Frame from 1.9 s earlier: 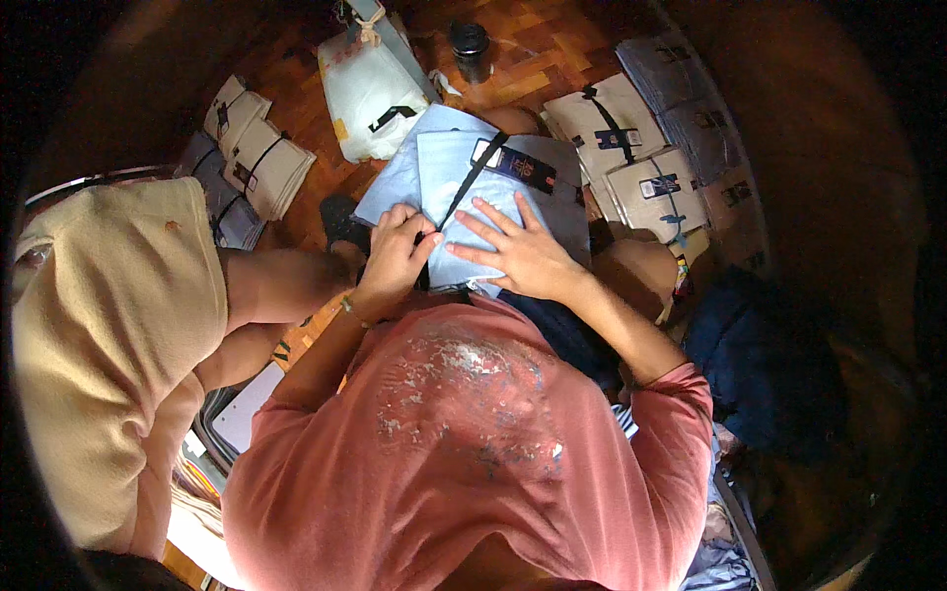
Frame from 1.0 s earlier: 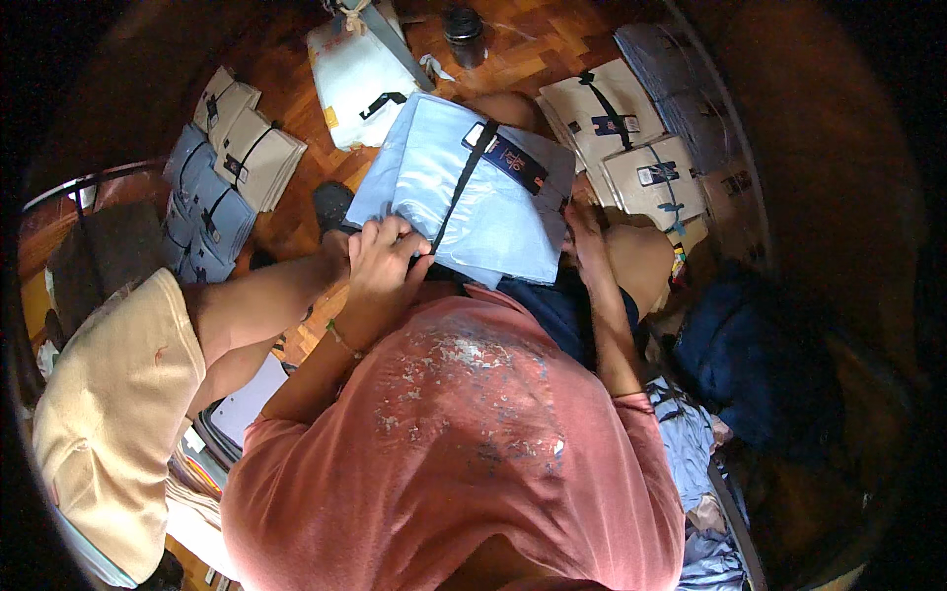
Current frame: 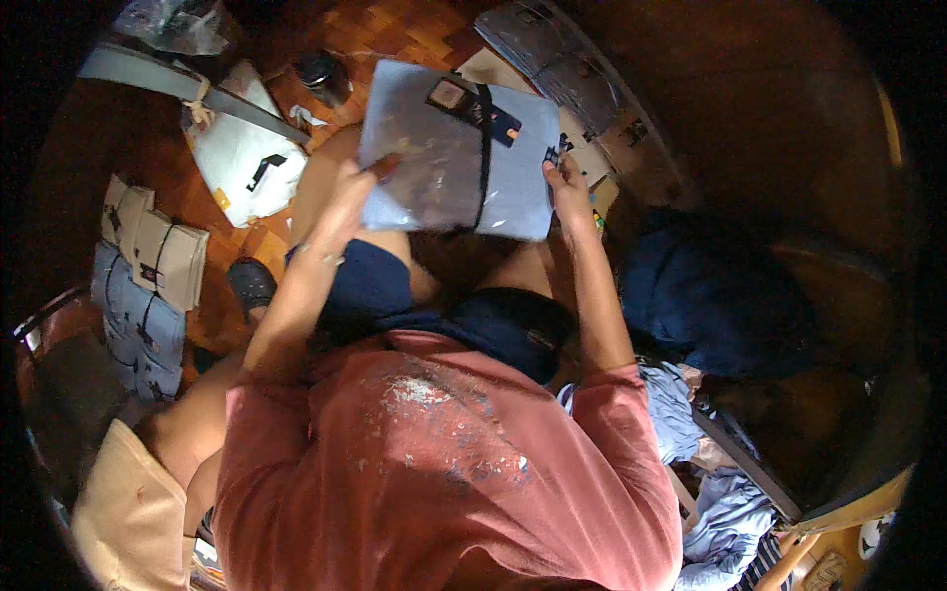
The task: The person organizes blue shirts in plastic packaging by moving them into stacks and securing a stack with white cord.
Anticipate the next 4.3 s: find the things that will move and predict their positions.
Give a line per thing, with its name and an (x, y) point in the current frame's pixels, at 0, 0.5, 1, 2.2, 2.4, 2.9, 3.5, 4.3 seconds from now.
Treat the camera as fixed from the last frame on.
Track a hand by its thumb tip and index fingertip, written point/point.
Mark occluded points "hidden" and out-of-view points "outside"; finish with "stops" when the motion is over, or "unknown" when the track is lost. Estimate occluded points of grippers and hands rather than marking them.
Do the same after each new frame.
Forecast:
blue shirt bundle with black tie: (459, 152) (534, 155) (570, 177) stops
thick stack of packaged blue shirts: (521, 35) (521, 35) (521, 35) (521, 35) (516, 26) (461, 24) (396, 61) (554, 188)
white cord: hidden hidden hidden hidden hidden (495, 21) (441, 65) (589, 203)
left hand: (395, 159)/(386, 142) (525, 189)/(498, 168) (536, 149)/(506, 122) (515, 29)/(480, 34) (523, 28)/(489, 28) (461, 12)/(445, 17) (349, 74)/(361, 70) (506, 148)/(515, 151)
right hand: (542, 164)/(555, 149) (658, 115)/(665, 108) (656, 117)/(659, 113) (652, 118)/(661, 117) (654, 129)/(659, 125) (658, 116)/(668, 115) (601, 71)/(597, 68) (637, 221)/(623, 218)

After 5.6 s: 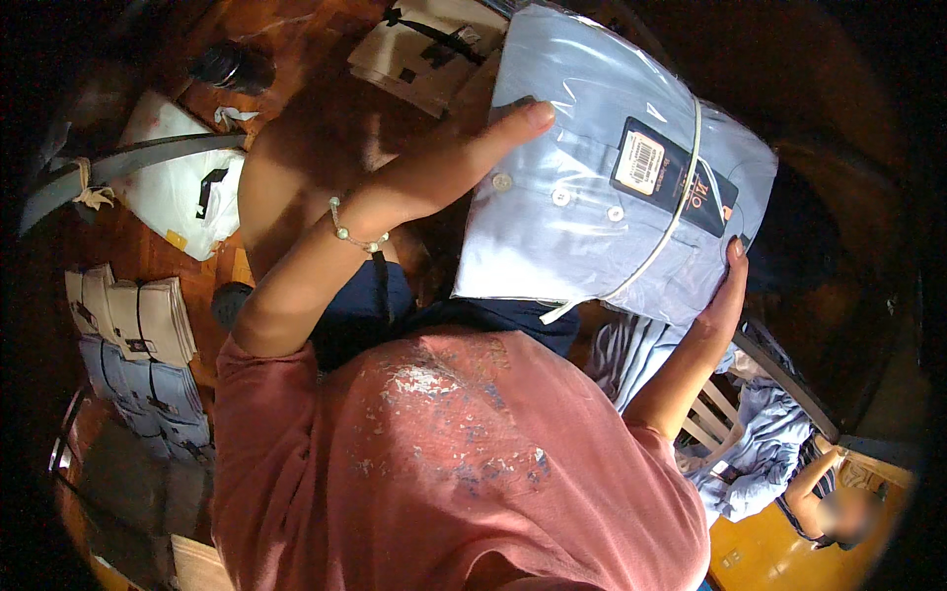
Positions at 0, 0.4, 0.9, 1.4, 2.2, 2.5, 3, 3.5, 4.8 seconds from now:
thick stack of packaged blue shirts: (614, 174) (619, 173) (600, 175) (590, 192) (447, 57) (360, 46) (359, 84) (389, 93) (406, 79)
white cord: (685, 199) (693, 197) (664, 189) (641, 197) (515, 49) (355, 7) (347, 42) (383, 56) (414, 59)
left hand: (547, 115)/(543, 91) (569, 124)/(561, 118) (484, 116)/(501, 120) (465, 138)/(489, 138) (329, 136)/(370, 97) (271, 202)/(294, 130) (271, 240)/(286, 159) (292, 241)/(306, 161) (305, 164)/(336, 122)
right hand: (733, 240)/(718, 224) (736, 236)/(719, 218) (732, 237)/(724, 216) (722, 237)/(721, 217) outside unknown

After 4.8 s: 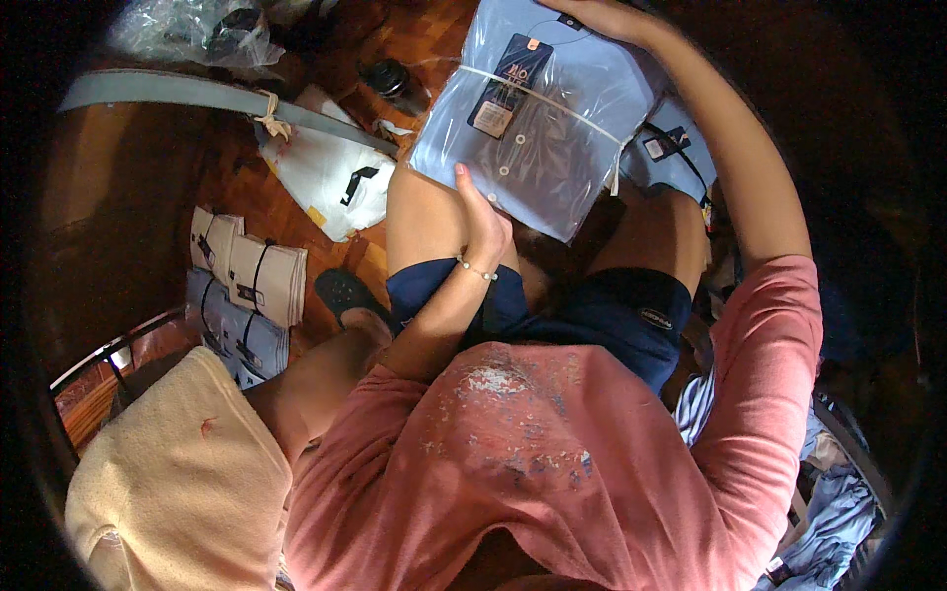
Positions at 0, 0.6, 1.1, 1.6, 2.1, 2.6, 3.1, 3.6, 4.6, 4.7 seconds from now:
thick stack of packaged blue shirts: (536, 115) (527, 119) (549, 128) (649, 195) (656, 211) (665, 222) (657, 250) (647, 254) stops
white cord: (542, 99) (523, 110) (560, 110) (686, 188) (688, 199) (689, 218) (687, 238) (681, 248) stops
left hand: (451, 165)/(480, 143) (436, 180)/(468, 150) (466, 172)/(490, 151) (576, 240)/(575, 196) (575, 266)/(589, 227) (566, 273)/(588, 232) (578, 263)/(600, 246) (586, 249)/(603, 244) (593, 252)/(604, 241) (593, 252)/(604, 241)
right hand: outside/(550, 12) outside (572, 5)/(578, 27) (729, 118)/(722, 135) (765, 144)/(765, 154) (779, 171)/(772, 173) (746, 192)/(738, 204) (725, 200)/(716, 209) stops

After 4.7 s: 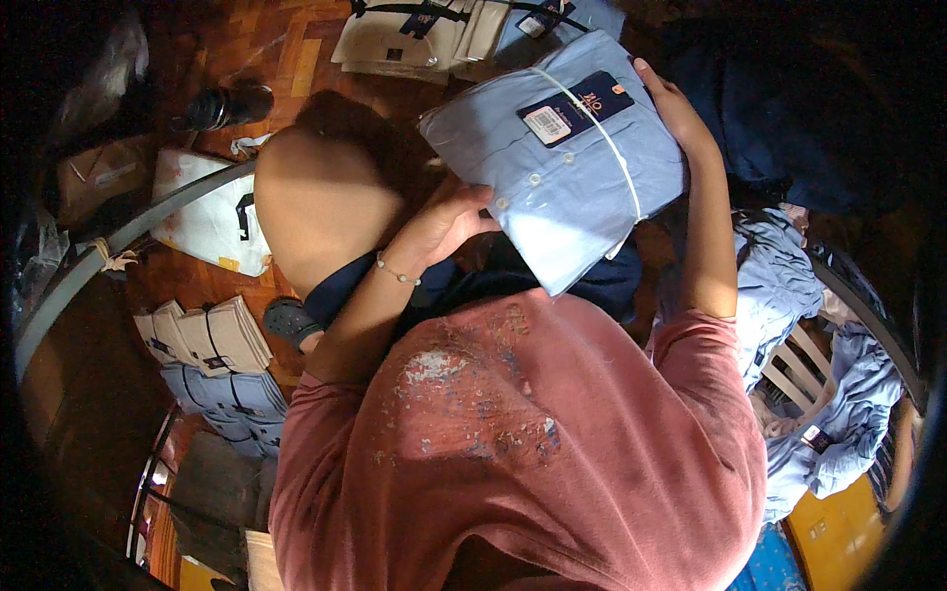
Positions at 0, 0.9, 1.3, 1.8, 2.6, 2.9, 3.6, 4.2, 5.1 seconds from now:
blue shirt bundle with black tie: (555, 22) (555, 22) (555, 22) (555, 22) (555, 22) (555, 22) (555, 22) (750, 39) (572, 160)
thick stack of packaged blue shirts: (562, 155) (560, 154) (568, 151) (558, 140) (547, 134) (541, 137) (546, 134) (539, 134) (449, 148)
white cord: (604, 131) (596, 124) (603, 126) (593, 126) (559, 122) (550, 137) (554, 133) (555, 129) hidden
left hand: (487, 189)/(503, 161) (484, 188)/(495, 161) (493, 176)/(510, 155) (472, 161)/(492, 146) (464, 169)/(472, 146) (455, 184)/(454, 154) (449, 183)/(450, 157) (459, 178)/(463, 152) (443, 169)/(444, 142)
right hand: (639, 61)/(633, 78) (630, 59)/(624, 81) (636, 61)/(629, 81) (626, 56)/(601, 71) (634, 38)/(611, 69) (599, 60)/(594, 69) (620, 55)/(621, 55) (806, 137)/(826, 88) (658, 162)/(649, 134)

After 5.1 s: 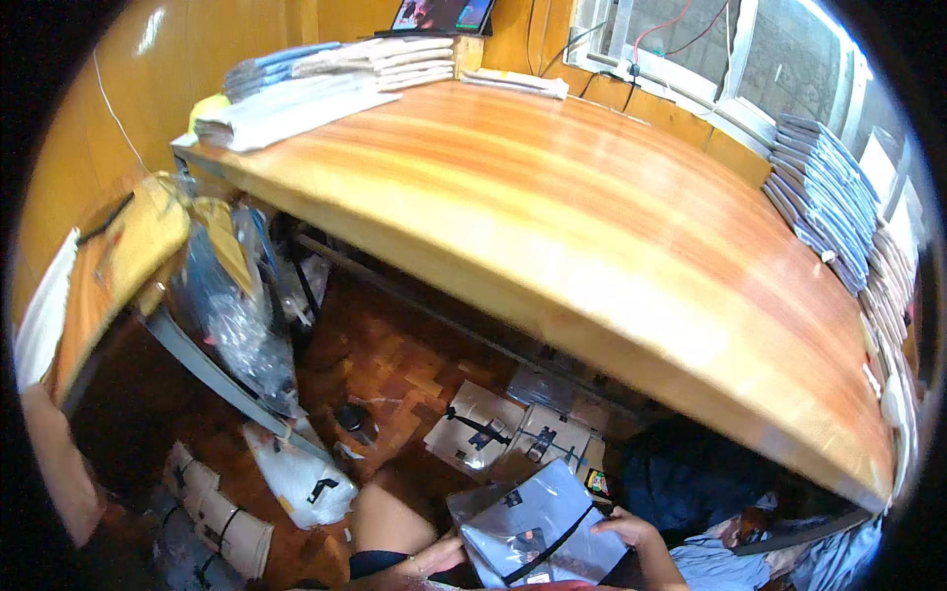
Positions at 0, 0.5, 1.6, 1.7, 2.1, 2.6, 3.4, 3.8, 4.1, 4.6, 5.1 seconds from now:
blue shirt bundle with black tie: (542, 535) (477, 551) (777, 376) (771, 366) (797, 280) (443, 179) (474, 99) stops
thick stack of packaged blue shirts: (473, 517) (385, 501) (479, 194) (595, 314) (689, 202) (796, 198) (769, 317) (767, 327) (766, 317) (810, 264) (794, 270)
white cord: hidden hidden hidden hidden hidden (804, 207) (759, 317) (746, 328) (743, 318) (815, 313) (836, 327)
left hand: (468, 526)/(471, 514) (377, 547)/(387, 534) (518, 230)/(536, 274) (623, 232)/(632, 265) (670, 162)/(648, 168) (435, 73)/(418, 86) (729, 248)/(670, 227) (741, 258)/(672, 226) (744, 246)/(668, 216) (833, 267)/(831, 265) (842, 304)/(836, 298)
right hand: (593, 531)/(595, 517) (570, 522)/(570, 509) (882, 310)/(853, 303) (862, 325)/(838, 319) (881, 269)/(875, 261) (714, 155)/(730, 150) (843, 370)/(821, 367) (845, 390)/(813, 378) (839, 373)/(818, 364) (821, 364)/(818, 378) (834, 366)/(830, 378)

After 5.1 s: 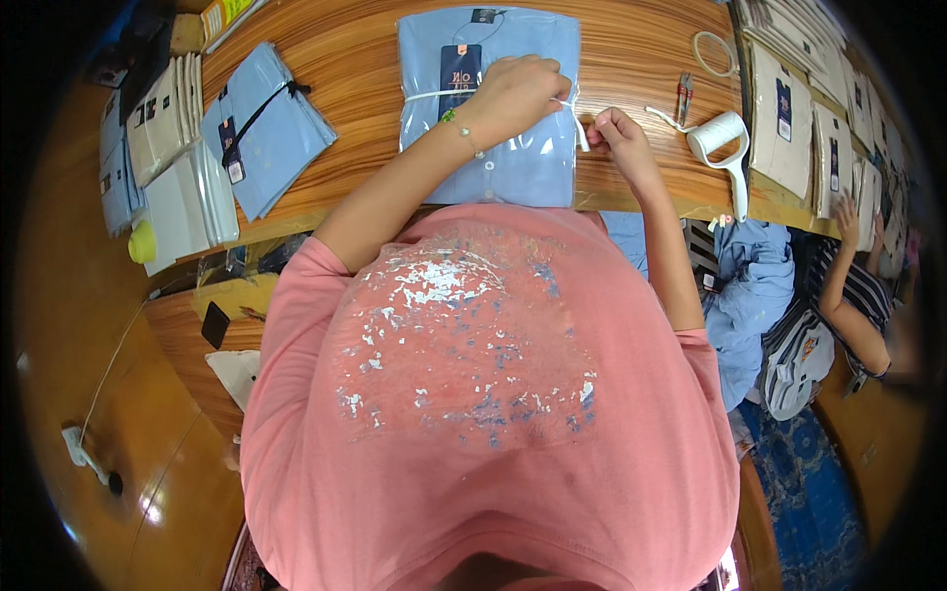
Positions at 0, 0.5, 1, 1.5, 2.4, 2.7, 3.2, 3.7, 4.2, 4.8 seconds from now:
white cord: (570, 108) (583, 120) (570, 83) (340, 81) stops
left hand: (559, 105)/(558, 96) (560, 100)/(554, 99) (543, 70)/(533, 67) (445, 100)/(416, 84) (220, 160)/(197, 161) (254, 154)/(206, 164) (333, 161)/(279, 166) (334, 136)/(280, 136) (347, 139)/(298, 132) (345, 141)/(298, 132)
right hand: (597, 116)/(591, 124) (632, 144)/(629, 153) (587, 108)/(597, 94) (590, 104)/(596, 86) outside unknown

